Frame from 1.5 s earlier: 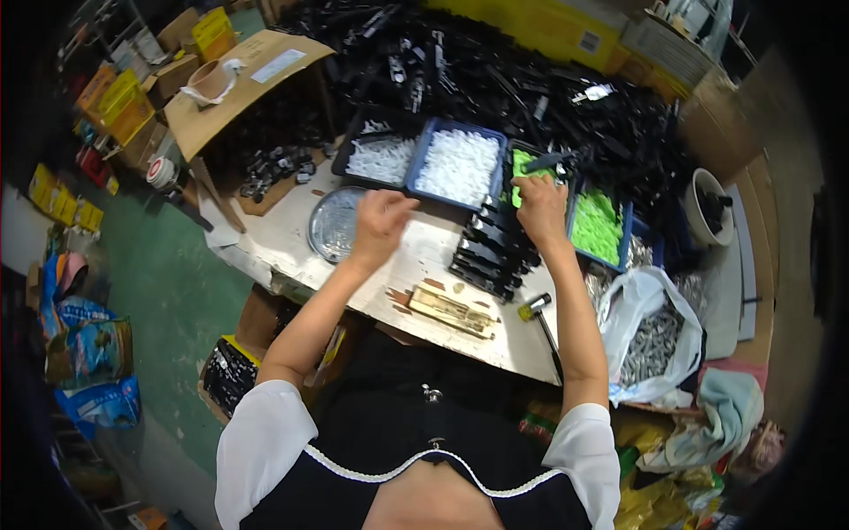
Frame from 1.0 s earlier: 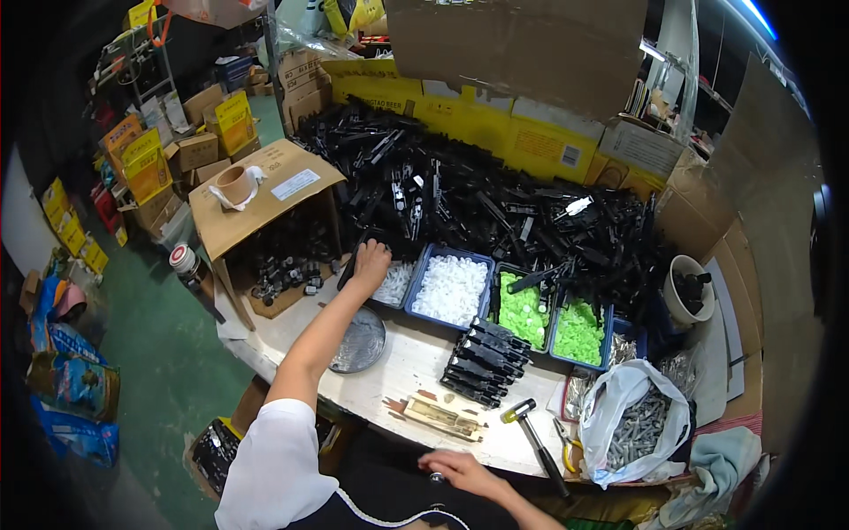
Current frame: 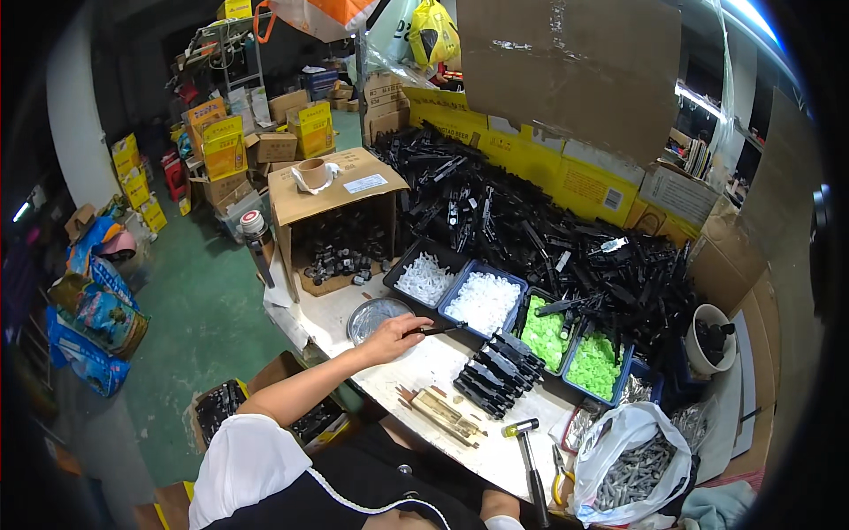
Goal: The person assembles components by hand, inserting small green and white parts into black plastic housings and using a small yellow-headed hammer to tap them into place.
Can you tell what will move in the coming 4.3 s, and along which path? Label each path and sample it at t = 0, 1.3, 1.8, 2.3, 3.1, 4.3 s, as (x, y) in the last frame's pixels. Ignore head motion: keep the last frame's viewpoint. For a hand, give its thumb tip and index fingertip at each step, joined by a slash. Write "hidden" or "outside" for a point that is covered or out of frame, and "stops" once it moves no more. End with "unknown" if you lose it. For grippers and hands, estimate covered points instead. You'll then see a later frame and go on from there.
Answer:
long black plastic housing: (436, 329) (430, 372) (444, 399) (436, 421) (438, 406) (445, 413)
left hand: (422, 336)/(430, 322) (422, 381)/(428, 368) (432, 406)/(442, 383) (434, 433)/(449, 398) (346, 312)/(347, 304) (427, 406)/(440, 397)
right hand: (481, 475)/(489, 472) (472, 475)/(479, 474) (447, 475)/(454, 473) (450, 439)/(447, 415) (428, 425)/(438, 397) (455, 407)/(451, 407)

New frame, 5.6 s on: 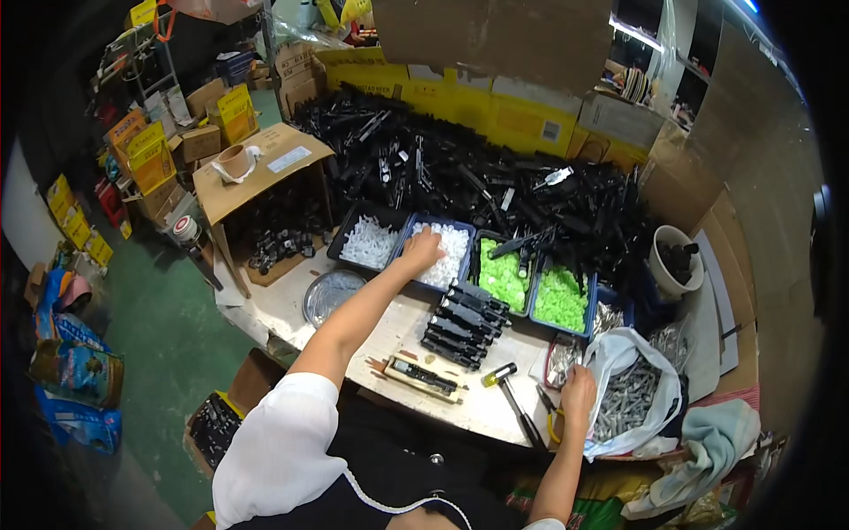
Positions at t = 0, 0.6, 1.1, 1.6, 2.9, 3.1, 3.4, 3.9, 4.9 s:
small white plastic part: hidden hidden (439, 245) (441, 333) (431, 360) (420, 350) (416, 355) (417, 358) hidden
left hand: (443, 255)/(438, 245) (435, 244)/(437, 241) (441, 252)/(445, 246) (437, 334)/(447, 325) (429, 363)/(436, 356) (422, 356)/(426, 348) (414, 360)/(417, 353) (413, 362)/(419, 354) (504, 287)/(504, 283)
right hand: (572, 371)/(573, 369) (570, 367)/(571, 364) (573, 363)/(575, 360) (500, 347)/(498, 345) (439, 364)/(441, 360) (443, 367)/(446, 365) (426, 368)/(430, 366) (426, 368)/(427, 366) (515, 378)/(519, 374)

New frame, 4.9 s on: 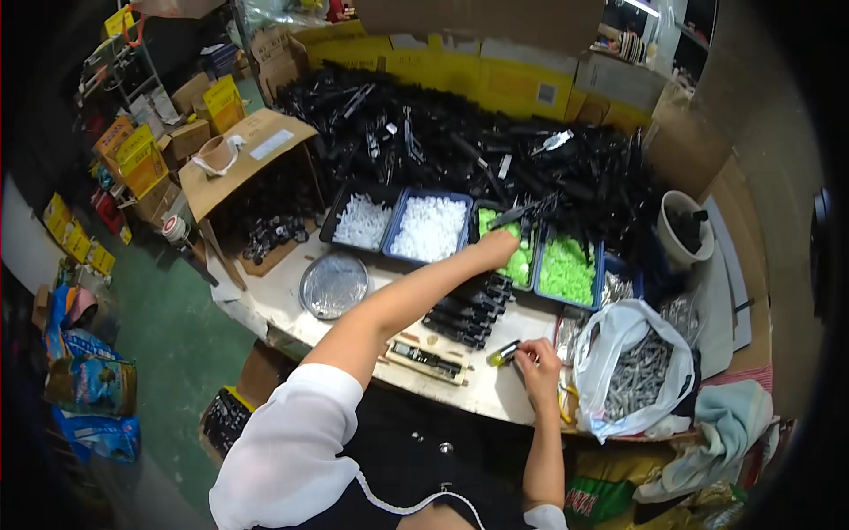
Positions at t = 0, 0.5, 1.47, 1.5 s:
left hand: (502, 255)/(502, 251) (502, 238)/(505, 239) (507, 249)/(509, 247) (508, 256)/(510, 253)
right hand: (519, 353)/(523, 349) (524, 346)/(528, 342) (534, 340)/(537, 337) (536, 339)/(539, 336)

